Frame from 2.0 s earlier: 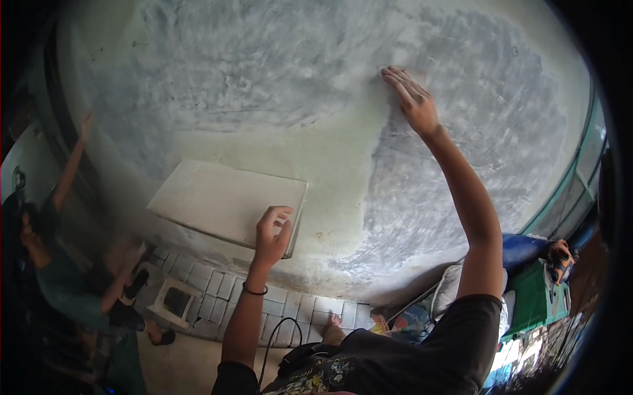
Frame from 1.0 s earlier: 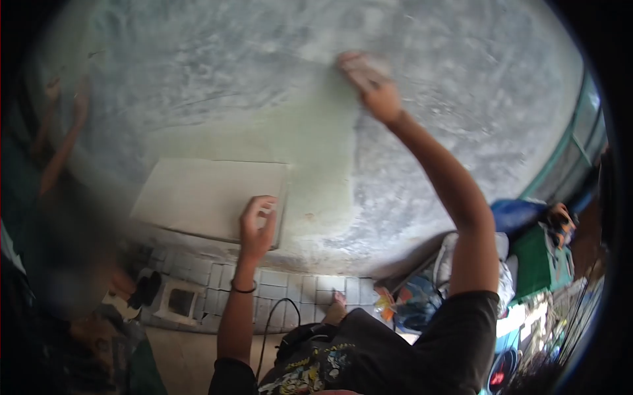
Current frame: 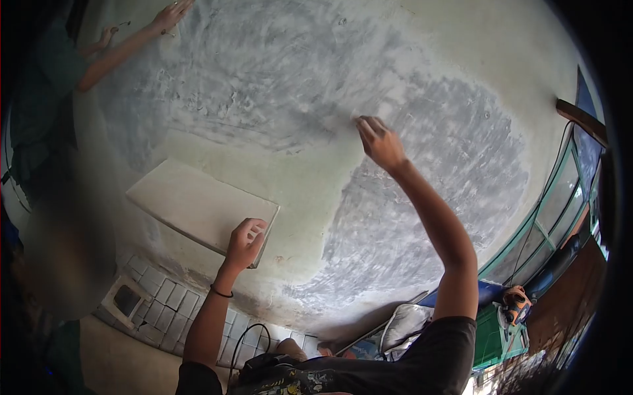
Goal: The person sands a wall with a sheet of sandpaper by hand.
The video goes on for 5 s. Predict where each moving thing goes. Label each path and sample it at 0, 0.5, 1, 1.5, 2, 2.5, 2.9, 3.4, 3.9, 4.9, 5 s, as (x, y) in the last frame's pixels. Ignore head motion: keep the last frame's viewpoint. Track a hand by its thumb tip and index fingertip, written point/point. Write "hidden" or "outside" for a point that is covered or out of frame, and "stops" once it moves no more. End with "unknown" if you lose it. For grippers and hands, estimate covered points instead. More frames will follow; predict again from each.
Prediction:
folded sheet of sandpaper: (364, 124) (353, 135) (356, 138) (363, 139) (370, 128) (363, 136) (383, 108) (373, 127) (351, 147) (364, 132) (348, 148)
right hand: (363, 133)/(356, 121) (351, 137)/(349, 125) (349, 142)/(351, 131) (357, 145)/(358, 136) (360, 136)/(361, 125) (353, 145)/(354, 133) (373, 121)/(375, 107) (358, 128)/(361, 125) (343, 149)/(346, 147) (358, 134)/(359, 127) (348, 146)/(348, 139)

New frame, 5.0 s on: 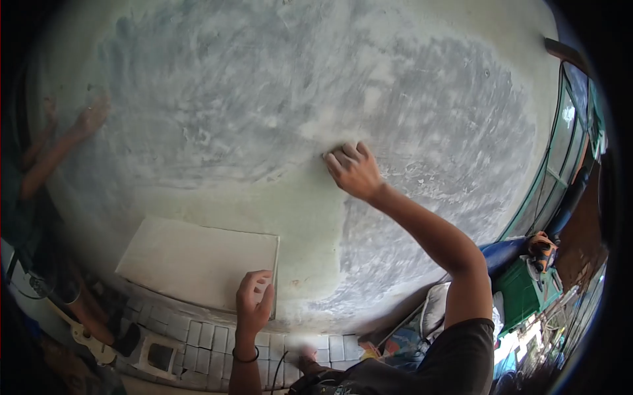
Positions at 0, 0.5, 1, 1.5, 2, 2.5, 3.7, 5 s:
folded sheet of sandpaper: (338, 154) (356, 130) (349, 136) (360, 126) (357, 128) (341, 224) (357, 136) (341, 152)
left hand: (272, 287)/(270, 274) (274, 289)/(270, 276) (276, 290)/(272, 275) (274, 286)/(268, 272) (276, 285)/(270, 272) (336, 250)/(333, 223) (342, 164)/(350, 145) (325, 164)/(336, 153)
right hand: (337, 152)/(335, 143) (339, 142)/(342, 130) (337, 146)/(337, 139) (345, 147)/(338, 136) (346, 153)/(340, 137) (346, 199)/(346, 215) (364, 162)/(360, 150) (353, 170)/(342, 157)

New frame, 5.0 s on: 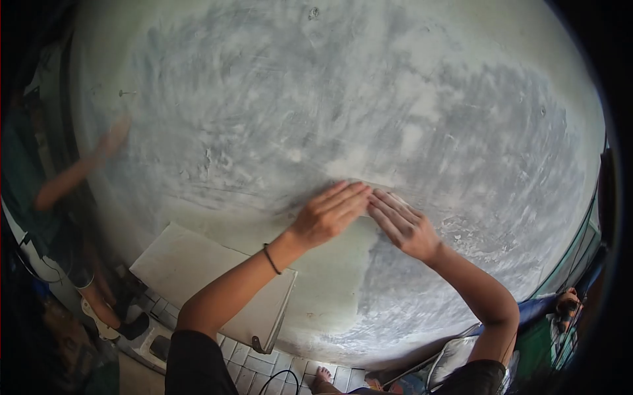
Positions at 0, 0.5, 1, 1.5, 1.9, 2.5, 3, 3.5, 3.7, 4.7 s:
folded sheet of sandpaper: (369, 197) (393, 195) (299, 186) (388, 197) (385, 206) (350, 197) (402, 212) (343, 205) (369, 209) (376, 214)
left hand: (350, 209)/(363, 198) (372, 204)/(386, 194) (285, 198)/(298, 189) (366, 205)/(380, 196) (369, 216)/(381, 210) (329, 209)/(341, 202) (381, 219)/(396, 210) (324, 216)/(339, 207) (345, 217)/(359, 210) (354, 214)/(368, 211)
right hand: (381, 219)/(369, 204) (405, 217)/(395, 200) (320, 211)/(305, 193) (403, 220)/(393, 200) (398, 230)/(388, 214) (367, 225)/(353, 206) (411, 231)/(401, 216) (360, 230)/(346, 212) (378, 232)/(367, 215) (384, 237)/(377, 218)

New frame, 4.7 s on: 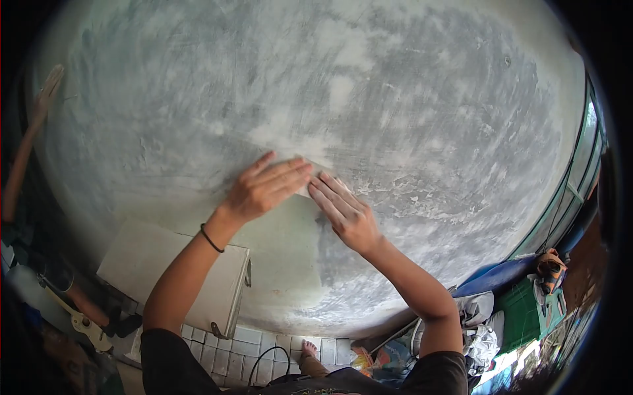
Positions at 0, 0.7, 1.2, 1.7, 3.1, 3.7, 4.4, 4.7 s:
folded sheet of sandpaper: (313, 180) (299, 151) (303, 127) (299, 129) (301, 175) (291, 153) (321, 186) (268, 177)
left hand: (288, 182)/(303, 178) (279, 171)/(296, 161) (277, 143)/(291, 129) (283, 148)/(295, 134) (288, 194)/(300, 181) (276, 175)/(290, 158) (243, 253)/(247, 233) (202, 290)/(191, 272)
right hand: (326, 204)/(314, 185) (320, 188)/(300, 168) (329, 152)/(307, 132) (316, 142)/(298, 132) (327, 192)/(308, 183) (322, 169)/(298, 159) (349, 204)/(323, 195) (301, 194)/(277, 180)

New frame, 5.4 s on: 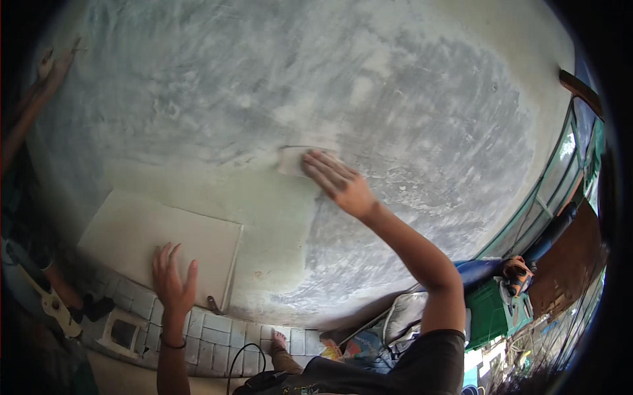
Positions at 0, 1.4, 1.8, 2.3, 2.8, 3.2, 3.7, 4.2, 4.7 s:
folded sheet of sandpaper: (302, 162) (280, 152) (297, 156) (300, 154) (301, 145) (306, 179) (326, 92) (368, 35) (429, 16)
right hand: (317, 174)/(301, 159) (298, 172)/(286, 154) (314, 176)/(300, 158) (316, 172)/(302, 157) (321, 160)/(307, 141) (329, 187)/(310, 177) (334, 109)/(328, 95) (355, 60)/(347, 38) (406, 27)/(408, 22)

